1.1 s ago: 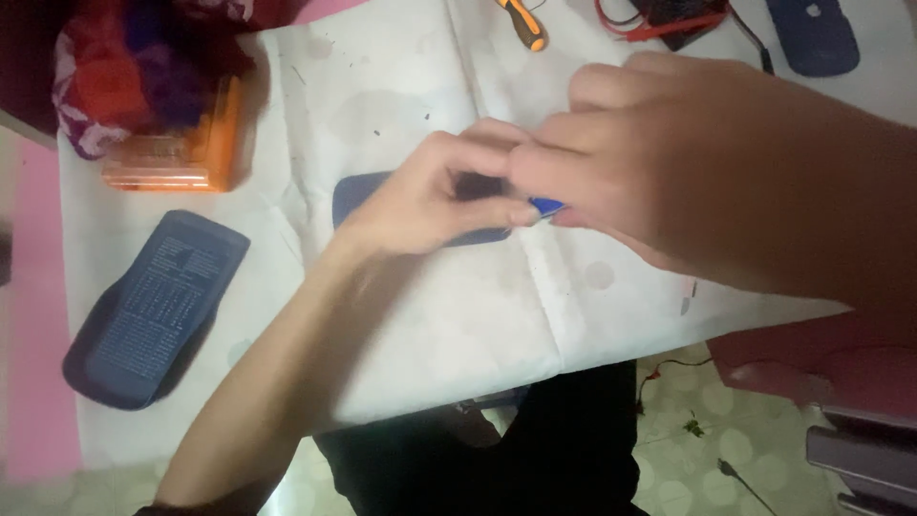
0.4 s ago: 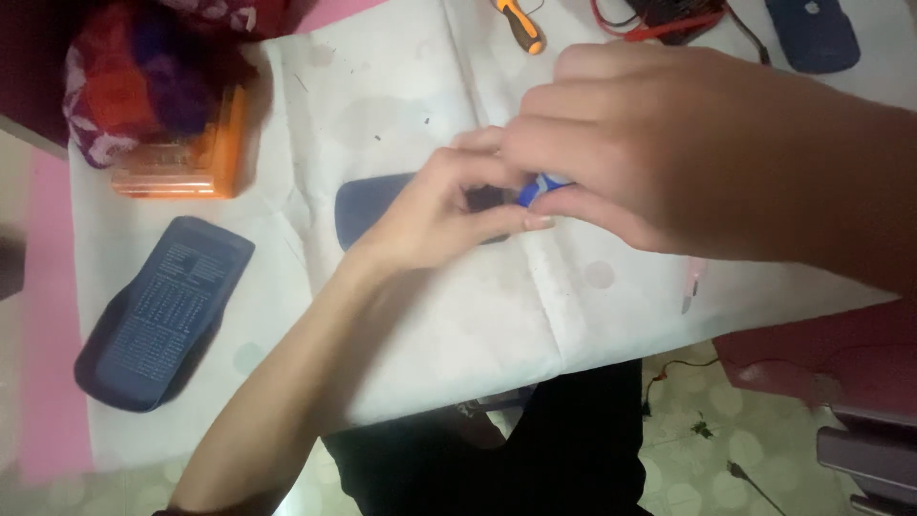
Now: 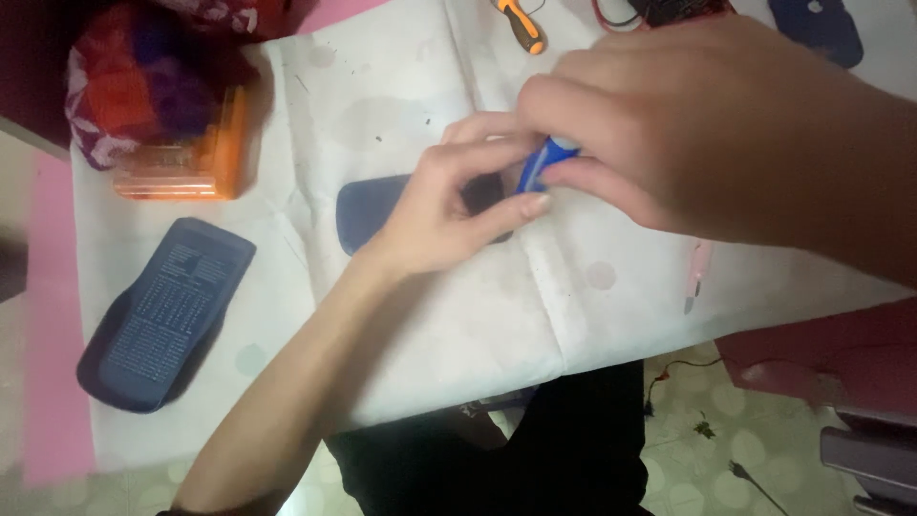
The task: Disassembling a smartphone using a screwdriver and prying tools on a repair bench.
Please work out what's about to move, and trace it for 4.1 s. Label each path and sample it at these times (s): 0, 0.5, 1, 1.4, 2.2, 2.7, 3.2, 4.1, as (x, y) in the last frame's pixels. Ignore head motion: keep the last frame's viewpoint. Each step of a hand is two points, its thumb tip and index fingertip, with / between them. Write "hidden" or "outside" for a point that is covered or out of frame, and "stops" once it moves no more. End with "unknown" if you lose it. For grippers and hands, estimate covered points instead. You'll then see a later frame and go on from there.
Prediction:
left hand: (548, 203)/(553, 162) (545, 204)/(538, 192) (542, 210)/(550, 176) (538, 213)/(547, 190) (534, 219)/(530, 188) (536, 211)/(528, 193) (532, 207)/(543, 184) (529, 204)/(532, 188)
right hand: (546, 172)/(584, 140) (561, 167)/(560, 151) (550, 180)/(541, 126) (555, 192)/(553, 151) (537, 177)/(568, 141) (535, 148)/(604, 127) (550, 155)/(581, 133) (549, 156)/(538, 105)

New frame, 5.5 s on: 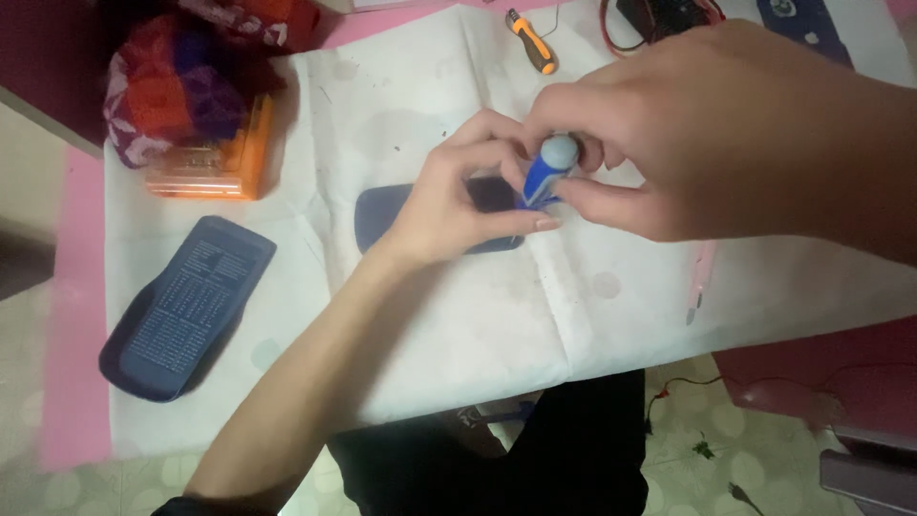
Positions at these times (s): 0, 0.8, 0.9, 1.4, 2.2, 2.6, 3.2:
blue and grey screwdriver: (540, 182) (537, 185) (542, 186) (550, 186) (543, 181) (541, 192) (499, 144)
left hand: (550, 224)/(525, 202) (541, 227)/(548, 195) (543, 226)/(549, 199) (547, 227)/(545, 206) (539, 221)/(555, 194) (546, 227)/(551, 202) (525, 180)/(521, 173)
right hand: (580, 185)/(568, 162) (556, 183)/(584, 160) (567, 188)/(552, 173) (539, 218)/(545, 174) (566, 178)/(546, 169) (554, 185)/(553, 178) (599, 176)/(570, 113)

